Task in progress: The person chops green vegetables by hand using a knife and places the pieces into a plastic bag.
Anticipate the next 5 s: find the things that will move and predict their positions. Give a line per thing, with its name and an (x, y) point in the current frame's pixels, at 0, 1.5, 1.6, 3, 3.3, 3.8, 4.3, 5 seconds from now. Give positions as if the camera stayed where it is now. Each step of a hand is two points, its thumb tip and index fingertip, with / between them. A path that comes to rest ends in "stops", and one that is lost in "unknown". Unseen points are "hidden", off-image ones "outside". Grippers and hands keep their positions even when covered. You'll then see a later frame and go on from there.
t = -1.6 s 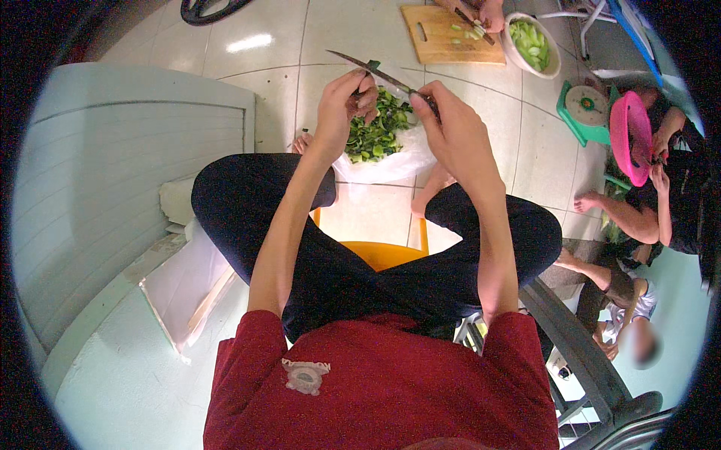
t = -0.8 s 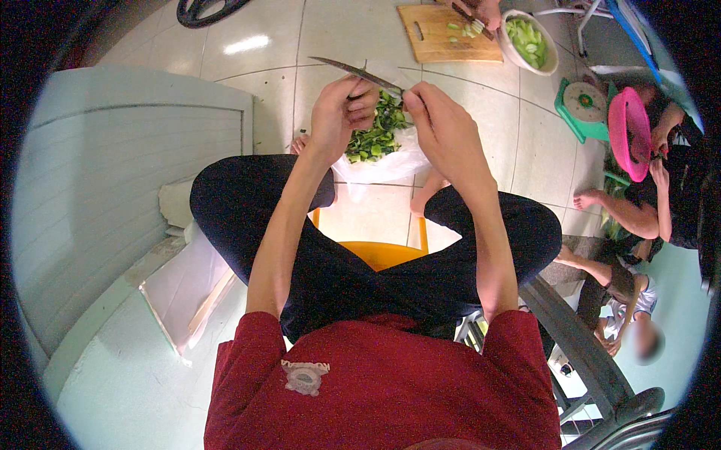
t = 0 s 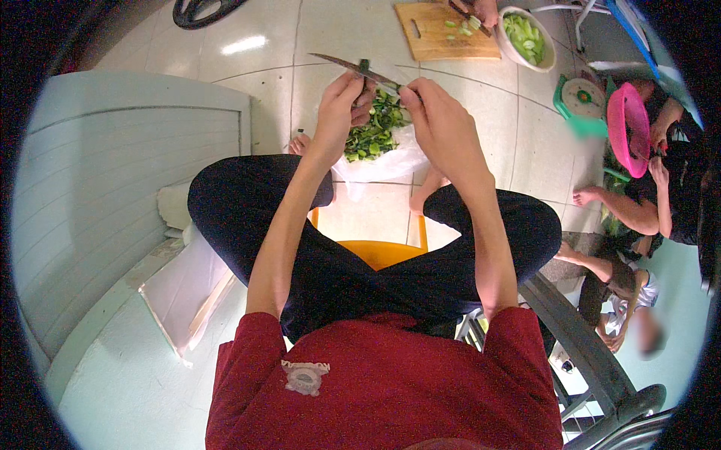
kitchen knife with dark handle: (380, 79) (438, 70) (440, 70) (405, 129) (406, 123) (404, 119) (385, 124) (375, 130)
left hand: (361, 74)/(370, 89) (288, 104)/(286, 89) (276, 101)/(276, 87) (328, 142)/(322, 132) (328, 142)/(322, 130) (330, 142)/(326, 127) (374, 136)/(366, 119) (372, 139)/(377, 120)
right hand: (408, 95)/(415, 95) (443, 85)/(441, 81) (443, 87)/(441, 81) (418, 127)/(422, 120) (413, 120)/(417, 112) (403, 118)/(407, 106) (380, 135)/(385, 122) (377, 138)/(371, 122)

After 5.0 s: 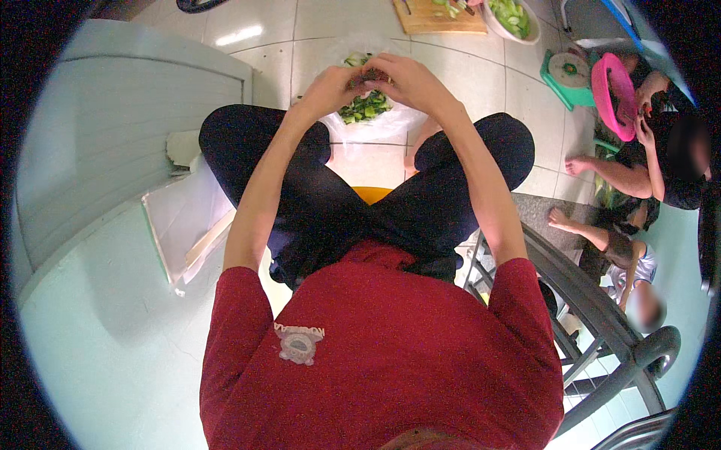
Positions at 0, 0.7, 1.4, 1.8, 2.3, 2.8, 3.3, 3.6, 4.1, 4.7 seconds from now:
kitchen knife with dark handle: (371, 77) (384, 66) (381, 95) (378, 92) (360, 100) (368, 101) (385, 99) (391, 84) (383, 83) (378, 95)
left hand: (368, 89)/(371, 74) (370, 83)/(364, 56) (342, 77)/(323, 61) stops
right hand: (372, 83)/(367, 70) (378, 70)/(384, 63) (380, 101)/(389, 97) (380, 94)/(388, 92) (362, 100)/(369, 96) (371, 105)/(378, 100) (389, 101)/(396, 97) (390, 92)/(400, 90) (381, 86)/(392, 85) (373, 100)/(383, 98)

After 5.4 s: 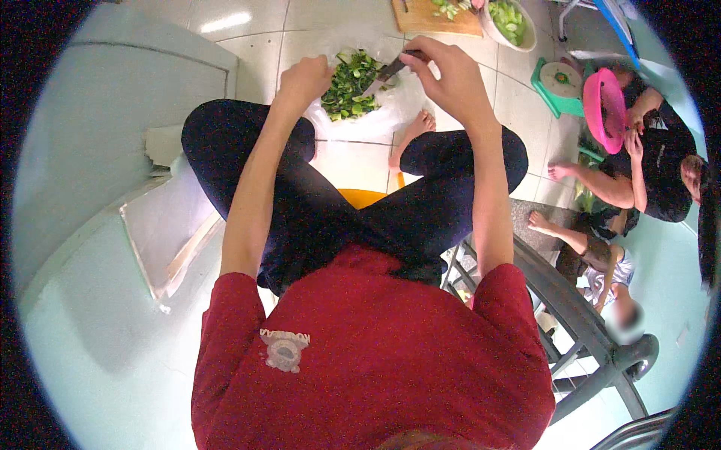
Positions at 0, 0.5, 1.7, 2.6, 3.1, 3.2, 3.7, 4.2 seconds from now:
kitchen knife with dark handle: (390, 71) (380, 57) (408, 43) (377, 85) (375, 86) (374, 87) (368, 88) (377, 70)
left hand: (329, 72)/(322, 69) (338, 81)/(331, 75) (340, 63)/(330, 53) (340, 62)/(329, 52) (341, 63)/(329, 54) (341, 64)/(330, 55) (342, 65)/(330, 55) (338, 70)/(324, 60)
right hand: (404, 61)/(409, 55) (394, 50)/(399, 44) (427, 31)/(435, 28) (377, 83)/(386, 81) (376, 85)/(386, 82) (375, 85)/(385, 83) (368, 85)/(377, 84) (390, 59)/(401, 60)

